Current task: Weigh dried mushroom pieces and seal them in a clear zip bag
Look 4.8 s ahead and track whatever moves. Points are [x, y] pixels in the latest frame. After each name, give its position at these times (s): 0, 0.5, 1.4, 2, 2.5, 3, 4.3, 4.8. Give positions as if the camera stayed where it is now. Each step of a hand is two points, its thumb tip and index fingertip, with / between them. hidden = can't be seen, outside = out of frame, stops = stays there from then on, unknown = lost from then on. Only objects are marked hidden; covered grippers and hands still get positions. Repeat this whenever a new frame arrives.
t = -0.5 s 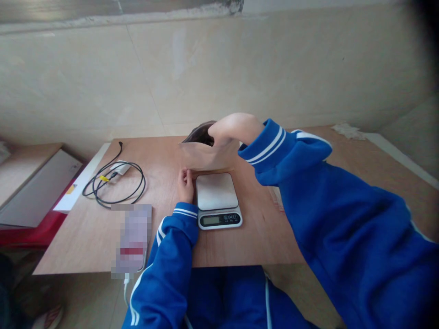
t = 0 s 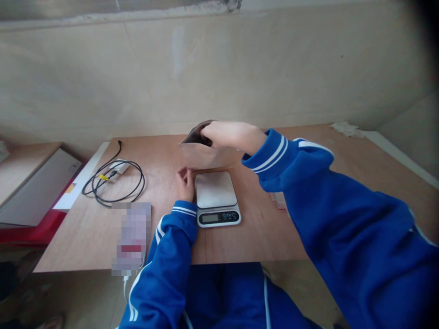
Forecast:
smartphone: [133, 237] [133, 237] [134, 234] [128, 236] [113, 247] stops
left hand: [190, 172]/[186, 171] [223, 214]/[194, 192] [144, 236]/[88, 244] [138, 239]/[93, 244] [161, 225]/[150, 213] [185, 208]/[189, 196] [191, 210]/[196, 198] [191, 209]/[196, 198]
right hand: [208, 147]/[201, 145] [205, 148]/[201, 147] [203, 149]/[199, 147] [208, 150]/[210, 149] [210, 145]/[206, 145] [211, 151]/[208, 148] [211, 135]/[205, 137] [225, 168]/[214, 161]

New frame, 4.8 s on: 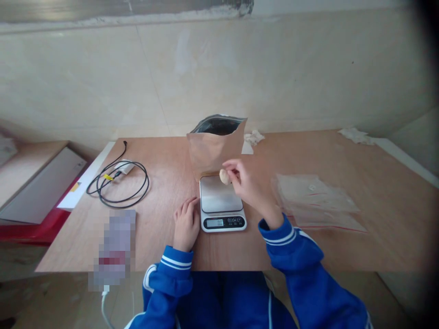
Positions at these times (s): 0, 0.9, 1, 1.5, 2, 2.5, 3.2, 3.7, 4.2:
brown kraft paper pouch: [216, 146] [216, 146] [216, 146] [215, 165] [216, 168] [213, 161] [215, 149] [215, 149] [215, 156]
large pale dried mushroom piece: [224, 176] [216, 186] stops
bunch of tan dried mushroom pieces: hidden hidden hidden hidden hidden [217, 150] [231, 193] [225, 203] [225, 203]
left hand: [196, 212]/[201, 200] [192, 214]/[200, 200] [191, 215]/[200, 201] [184, 206]/[181, 194] [201, 181]/[183, 160] [204, 175]/[200, 166] [203, 173]/[199, 169] [202, 173]/[199, 170] [202, 174]/[199, 165]
right hand: [232, 171]/[221, 163] [220, 122]/[212, 127] [219, 128]/[214, 133] [220, 159]/[217, 155] [219, 166]/[215, 161] [221, 152]/[215, 148] [235, 199]/[229, 188] [247, 173]/[233, 161] [209, 145]/[216, 155]

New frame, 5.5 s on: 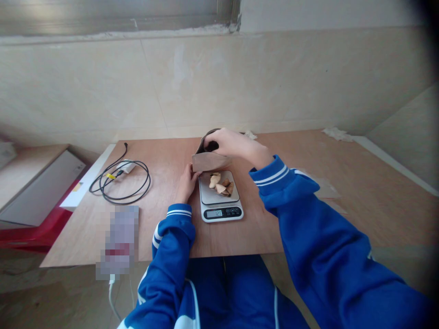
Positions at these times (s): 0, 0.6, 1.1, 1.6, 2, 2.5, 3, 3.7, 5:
brown kraft paper pouch: [213, 157] [213, 148] stops
black dried mushroom piece: hidden hidden hidden hidden hidden [249, 187] [224, 181] stops
small dark-capped dried mushroom piece: hidden hidden hidden hidden hidden [244, 178] [247, 180] [251, 183] [241, 170]
left hand: [200, 171]/[197, 162] [200, 170]/[196, 162] [200, 170]/[196, 162] [200, 170]/[196, 163] [200, 170]/[195, 162] [200, 170]/[196, 163] [199, 170]/[196, 162] [199, 170]/[196, 164] [192, 172]/[187, 164]
right hand: [208, 151]/[204, 151] [225, 184]/[226, 186] [219, 189]/[221, 187] [225, 180]/[224, 180] [225, 183]/[225, 183] [245, 175]/[244, 181] [225, 169]/[226, 171] [254, 182]/[253, 183] [291, 194]/[285, 183]

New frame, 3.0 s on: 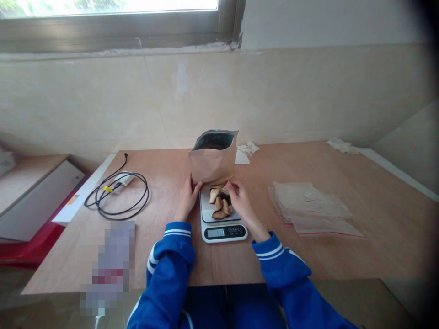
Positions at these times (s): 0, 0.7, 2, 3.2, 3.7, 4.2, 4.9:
clear zip bag: hidden hidden hidden [228, 236] [234, 253] [203, 249] [200, 228]
small dark-capped dried mushroom piece: [251, 195] [255, 198] [244, 184] stops
left hand: [201, 183]/[197, 175] [201, 183]/[197, 176] [193, 185]/[188, 177] [234, 255]/[233, 246] [213, 248]/[213, 256] [188, 235]/[186, 236] [188, 215]/[188, 222]
right hand: [228, 183]/[229, 185] [259, 198]/[258, 198] [299, 212]/[292, 199] [237, 252]/[226, 240] [253, 239]/[248, 231] [236, 223]/[228, 207] [224, 214]/[222, 202]

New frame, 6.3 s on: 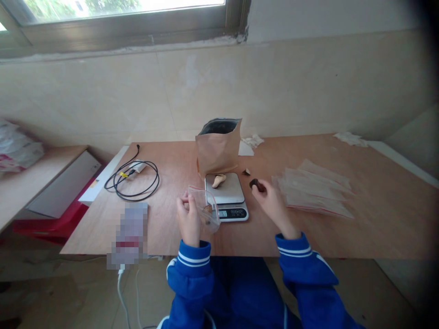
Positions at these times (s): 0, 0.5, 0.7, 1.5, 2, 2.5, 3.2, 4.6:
clear zip bag: [205, 209] [206, 211] [206, 209] [207, 213] [201, 206] [217, 203] [217, 218] [218, 203]
large pale dried mushroom piece: [219, 181] [219, 181] [216, 182] [204, 194] [195, 203] [212, 202] [211, 221] [209, 210]
bunch of tan dried mushroom pieces: [208, 216] [212, 221] [211, 219] [211, 217] [206, 209] [221, 208] [220, 220] [217, 205]
black dried mushroom piece: [256, 185] [211, 205] [206, 208] [207, 210] [200, 208] [228, 211] [227, 226] [223, 207]
left hand: [191, 195]/[192, 203] [194, 196]/[195, 204] [191, 197]/[193, 205] [190, 199]/[192, 207] [182, 200]/[185, 206] [187, 203]/[193, 194] [194, 204]/[195, 206] [191, 196]/[193, 199]
right hand: [253, 186]/[253, 183] [203, 201]/[205, 207] [221, 185]/[212, 182] [206, 181]/[204, 179] [205, 225]/[212, 193] [236, 202]/[224, 194] [234, 216]/[220, 206] [251, 194]/[239, 190]

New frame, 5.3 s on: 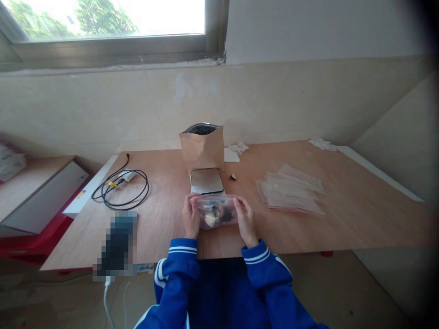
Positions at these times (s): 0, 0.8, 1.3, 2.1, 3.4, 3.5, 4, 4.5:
clear zip bag: [216, 211] [224, 207] [220, 214] [223, 213] stops
large pale dried mushroom piece: [210, 219] [214, 212] [213, 221] [216, 221] stops
bunch of tan dried mushroom pieces: [217, 215] [222, 211] [220, 216] [224, 216] stops
black dried mushroom piece: [226, 216] [230, 213] [229, 219] [233, 218] stops
left hand: [194, 199]/[198, 197] [223, 216]/[219, 204] [202, 203]/[201, 203] [201, 205]/[202, 200] [204, 205]/[202, 206] [207, 207]/[204, 204] [204, 206]/[204, 205] [208, 207]/[205, 203]
right hand: [237, 200]/[232, 199] [247, 196]/[242, 194] [240, 202]/[238, 199] [247, 198]/[241, 198] [249, 202]/[246, 202] [246, 202]/[245, 201] [242, 203]/[240, 202] [242, 204]/[238, 199]

